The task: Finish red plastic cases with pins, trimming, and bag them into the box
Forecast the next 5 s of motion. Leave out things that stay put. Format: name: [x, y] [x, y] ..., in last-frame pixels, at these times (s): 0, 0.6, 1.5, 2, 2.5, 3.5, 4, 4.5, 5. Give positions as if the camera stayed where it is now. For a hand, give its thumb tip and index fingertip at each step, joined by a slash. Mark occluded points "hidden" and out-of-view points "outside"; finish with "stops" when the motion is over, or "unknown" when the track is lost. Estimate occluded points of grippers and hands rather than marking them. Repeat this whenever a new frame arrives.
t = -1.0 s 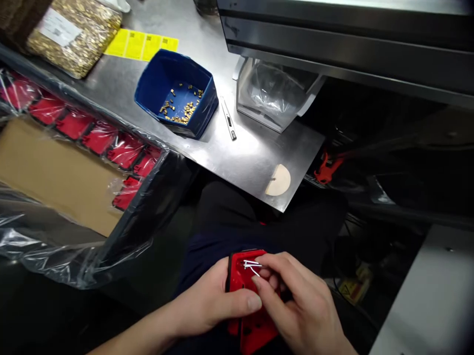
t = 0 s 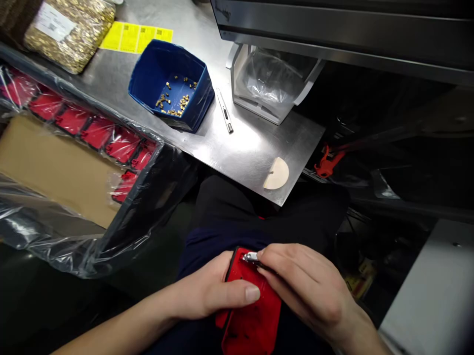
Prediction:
red and black plastic case: [252, 304] [250, 306] [225, 260] [242, 245] [250, 253] [247, 256] [249, 259] [248, 257] [241, 257]
metal nail clipper: [252, 257] [248, 260] [246, 151] stops
left hand: [265, 297]/[265, 301] [264, 297]/[258, 300] [230, 234]/[235, 223] [237, 203]/[254, 206] [255, 238]/[268, 231] [247, 226]/[262, 237] [252, 231]/[264, 238] [252, 238]/[263, 238] [244, 242]/[256, 237]
right hand: [272, 274]/[260, 262] [270, 274]/[257, 257] [259, 212]/[254, 211] [246, 270]/[241, 273] [250, 263]/[248, 273] [263, 254]/[251, 265] [272, 247]/[265, 258] [267, 236]/[263, 245] [256, 245]/[251, 251]

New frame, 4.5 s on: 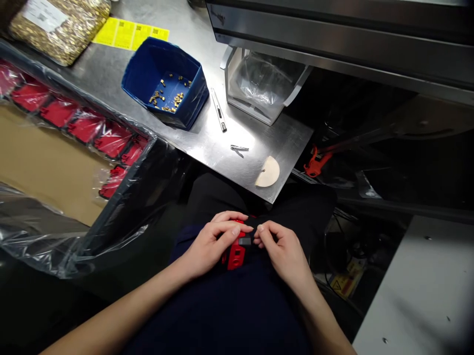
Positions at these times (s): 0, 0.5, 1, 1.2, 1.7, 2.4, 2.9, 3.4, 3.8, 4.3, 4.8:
red and black plastic case: [237, 249] [231, 250] [233, 251] [232, 251] [228, 223] [231, 243] [232, 234] [234, 236] [230, 236] [206, 265] [209, 257]
beige half-round sponge: [268, 172] [268, 172] [268, 172] [268, 172] [268, 172] [268, 172] [268, 172] [268, 172] [268, 172] [263, 170] [263, 184]
left hand: [242, 230]/[253, 231] [234, 235]/[246, 230] [236, 241]/[249, 235] [236, 240]/[250, 236] [228, 190]/[244, 203] [235, 216]/[249, 217] [231, 215]/[241, 209] [238, 226]/[246, 207] [216, 202]/[237, 200] [201, 220]/[230, 222] [205, 214]/[227, 225]
right hand: [257, 230]/[253, 239] [245, 238]/[241, 245] [250, 238]/[246, 249] [253, 237]/[252, 242] [234, 245]/[231, 245] [238, 236]/[236, 242] [230, 244]/[229, 223] [246, 225]/[236, 220] [242, 225]/[231, 225] [257, 172]/[273, 166] [265, 193]/[269, 170]

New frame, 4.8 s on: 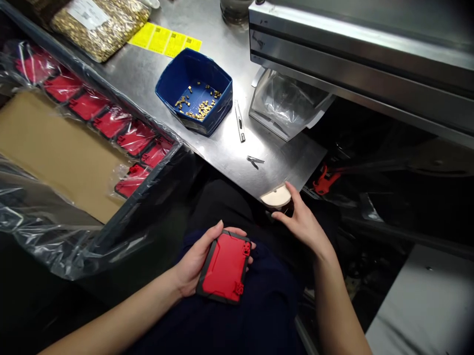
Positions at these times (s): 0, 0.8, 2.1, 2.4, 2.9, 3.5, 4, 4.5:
red and black plastic case: [225, 266] [230, 263] [230, 276] stops
beige half-round sponge: [276, 196] [284, 198] [256, 292] [254, 286] [254, 285] [252, 286] [252, 285] [252, 276]
left hand: [224, 222]/[243, 235] [228, 224]/[245, 237] [234, 235]/[249, 243] [235, 239]/[250, 248] [238, 240]/[253, 250] [240, 238]/[252, 253] [241, 239]/[253, 250] [240, 238]/[251, 249]
right hand: [278, 206]/[283, 184] [293, 201]/[298, 213] [255, 303]/[257, 307] [248, 291]/[252, 296] [249, 293]/[255, 300] [249, 287]/[252, 292] [250, 290]/[251, 293] [248, 284]/[251, 291]

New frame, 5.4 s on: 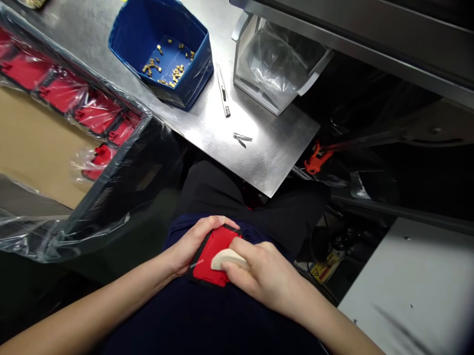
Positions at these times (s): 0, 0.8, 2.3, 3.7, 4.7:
red and black plastic case: [216, 255] [213, 252] [201, 231] [198, 237] [202, 237]
beige half-round sponge: [228, 259] [228, 261] [265, 168] stops
orange air blow gun: [316, 160] [316, 160] [310, 183] [254, 267] [312, 181]
left hand: [225, 218]/[236, 228] [222, 213]/[233, 228] [194, 200]/[214, 201] [193, 258]/[205, 211] [204, 222]/[218, 204]
right hand: [232, 264]/[236, 268] [230, 259]/[235, 265] [314, 186]/[302, 174] [249, 278]/[274, 273] [322, 181]/[311, 172]

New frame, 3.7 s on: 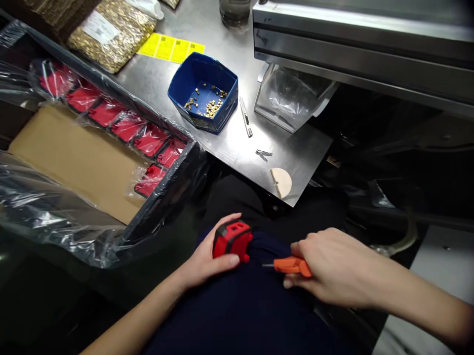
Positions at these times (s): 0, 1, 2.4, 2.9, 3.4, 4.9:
red and black plastic case: [232, 242] [235, 242] [273, 171] [272, 164] [275, 160] [275, 160]
orange air blow gun: [293, 266] [334, 189] [334, 165] stops
small clear plastic bag: hidden hidden hidden [286, 121] [294, 174] [277, 206]
left hand: [239, 256]/[240, 216] [245, 224]/[249, 210] [280, 156]/[276, 153] [270, 141]/[272, 135] [288, 182]/[294, 172] [264, 197]/[263, 195]
right hand: [289, 277]/[312, 272] [342, 188]/[330, 180] [298, 112]/[293, 113] [296, 100]/[291, 107] [312, 180]/[298, 186] [293, 221]/[295, 225]

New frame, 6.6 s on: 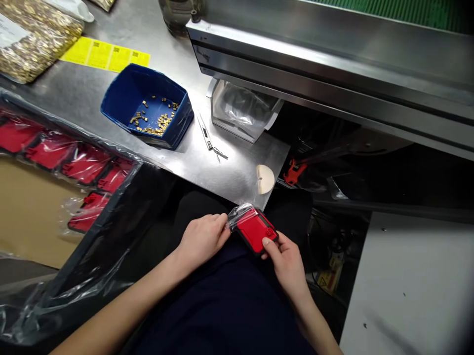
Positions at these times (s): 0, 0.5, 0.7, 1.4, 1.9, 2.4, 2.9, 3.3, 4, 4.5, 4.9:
red and black plastic case: [255, 229] [255, 230] [258, 226] [245, 239] [218, 257] [233, 254] [244, 226] [243, 222] [241, 220] [239, 220] [236, 222]
small clear plastic bag: [240, 215] [243, 216] [249, 206] [230, 228] [214, 244] [204, 238] [236, 211] [237, 206] [234, 206] [228, 211] [231, 214]
left hand: [228, 226]/[224, 234] [233, 233]/[229, 242] [237, 236]/[234, 242] [242, 250]/[232, 262] [212, 240]/[215, 243] [238, 251]/[244, 253] [227, 236]/[229, 233] [225, 226]/[228, 220] [224, 226]/[227, 223] [214, 231]/[217, 235] [228, 250]/[230, 248]
right hand: [261, 237]/[257, 240] [259, 243]/[256, 242] [264, 243]/[259, 239] [250, 247]/[247, 247] [226, 273]/[225, 273] [231, 275]/[229, 276] [257, 234]/[251, 236] [254, 229]/[250, 231] [252, 226]/[250, 227] [253, 227]/[254, 228] [246, 231]/[243, 233]

